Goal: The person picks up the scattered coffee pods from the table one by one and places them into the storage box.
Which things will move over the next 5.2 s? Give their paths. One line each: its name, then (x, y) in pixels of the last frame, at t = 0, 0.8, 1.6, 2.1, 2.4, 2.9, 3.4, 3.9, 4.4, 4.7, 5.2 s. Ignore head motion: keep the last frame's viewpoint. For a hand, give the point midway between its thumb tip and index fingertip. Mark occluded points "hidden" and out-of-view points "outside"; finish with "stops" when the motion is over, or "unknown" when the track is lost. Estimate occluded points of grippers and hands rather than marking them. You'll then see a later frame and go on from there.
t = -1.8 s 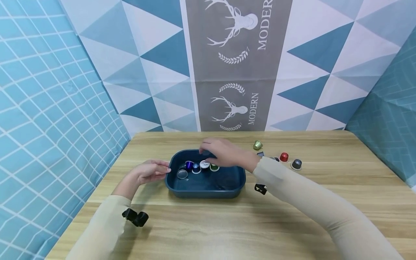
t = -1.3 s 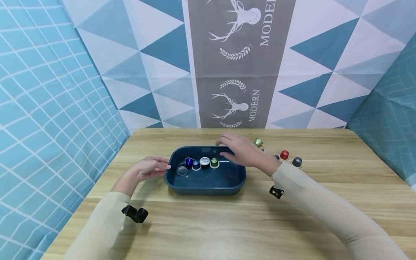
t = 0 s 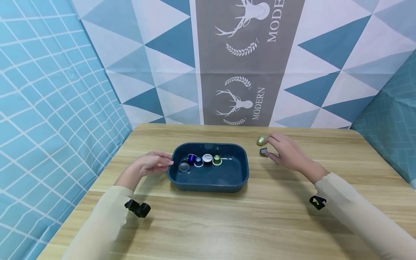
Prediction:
black coffee pod with silver lid: hidden (277, 157) (277, 157) (274, 154) (271, 153) (267, 151) (260, 147) (251, 144) (241, 143) (234, 143) (225, 144)
right hand: (262, 150) (273, 157) (273, 158) (269, 155) (266, 155) (262, 153) (255, 149) (246, 146) (234, 145) (228, 144) (217, 146)

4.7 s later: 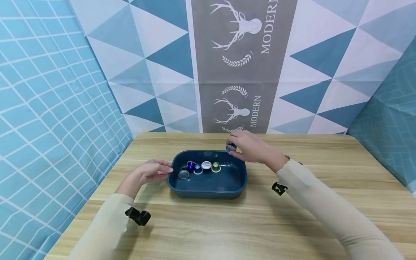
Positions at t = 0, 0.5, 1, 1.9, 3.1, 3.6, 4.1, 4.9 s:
black coffee pod with silver lid: (231, 148) (222, 149) (213, 150) (201, 154) (189, 171) (189, 173) stops
right hand: (225, 150) (215, 151) (206, 152) (195, 156) (184, 174) (184, 175) (185, 176) (197, 168)

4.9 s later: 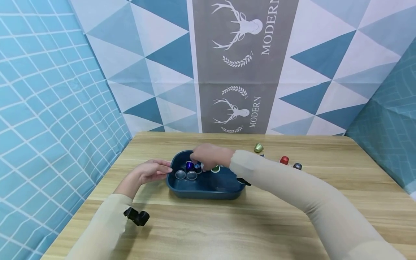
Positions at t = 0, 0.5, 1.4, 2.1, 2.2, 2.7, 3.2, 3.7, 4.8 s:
right hand: (196, 168) (208, 167) (234, 160) (257, 159) (260, 159) (279, 164) (289, 167) (294, 169) (290, 164)

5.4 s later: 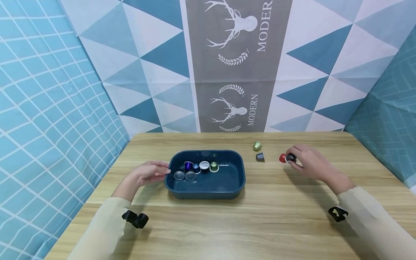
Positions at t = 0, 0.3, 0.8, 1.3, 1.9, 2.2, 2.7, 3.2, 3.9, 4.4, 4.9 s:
dark gray coffee pod with white rim: (291, 157) (286, 157) (281, 156) (275, 153) (269, 149) (266, 147) (255, 143) (247, 144) (234, 146) (225, 153) (214, 160)
right hand: (286, 160) (282, 160) (277, 158) (270, 155) (264, 151) (260, 149) (249, 146) (242, 146) (228, 149) (219, 157) (210, 161)

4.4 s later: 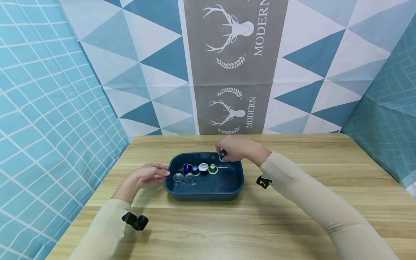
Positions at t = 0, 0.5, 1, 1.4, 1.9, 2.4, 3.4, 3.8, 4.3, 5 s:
dark gray coffee pod with white rim: (223, 155) (212, 161) (202, 167) (200, 174) stops
right hand: (218, 159) (208, 163) (198, 169) (196, 174) (195, 176) (193, 178) (196, 174) (208, 172) (222, 166) (241, 162)

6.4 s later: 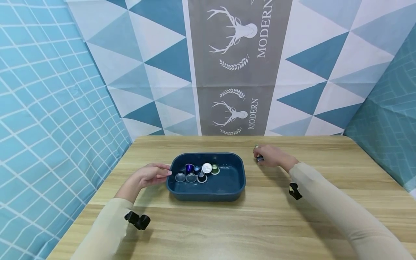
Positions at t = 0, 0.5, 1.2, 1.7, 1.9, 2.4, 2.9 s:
blue-gray coffee pod: (260, 159) (261, 159) (259, 159) (256, 158) (256, 157) (255, 155) (252, 155)
right hand: (255, 161) (255, 162) (253, 162) (250, 160) (250, 159) (249, 158) (245, 158)

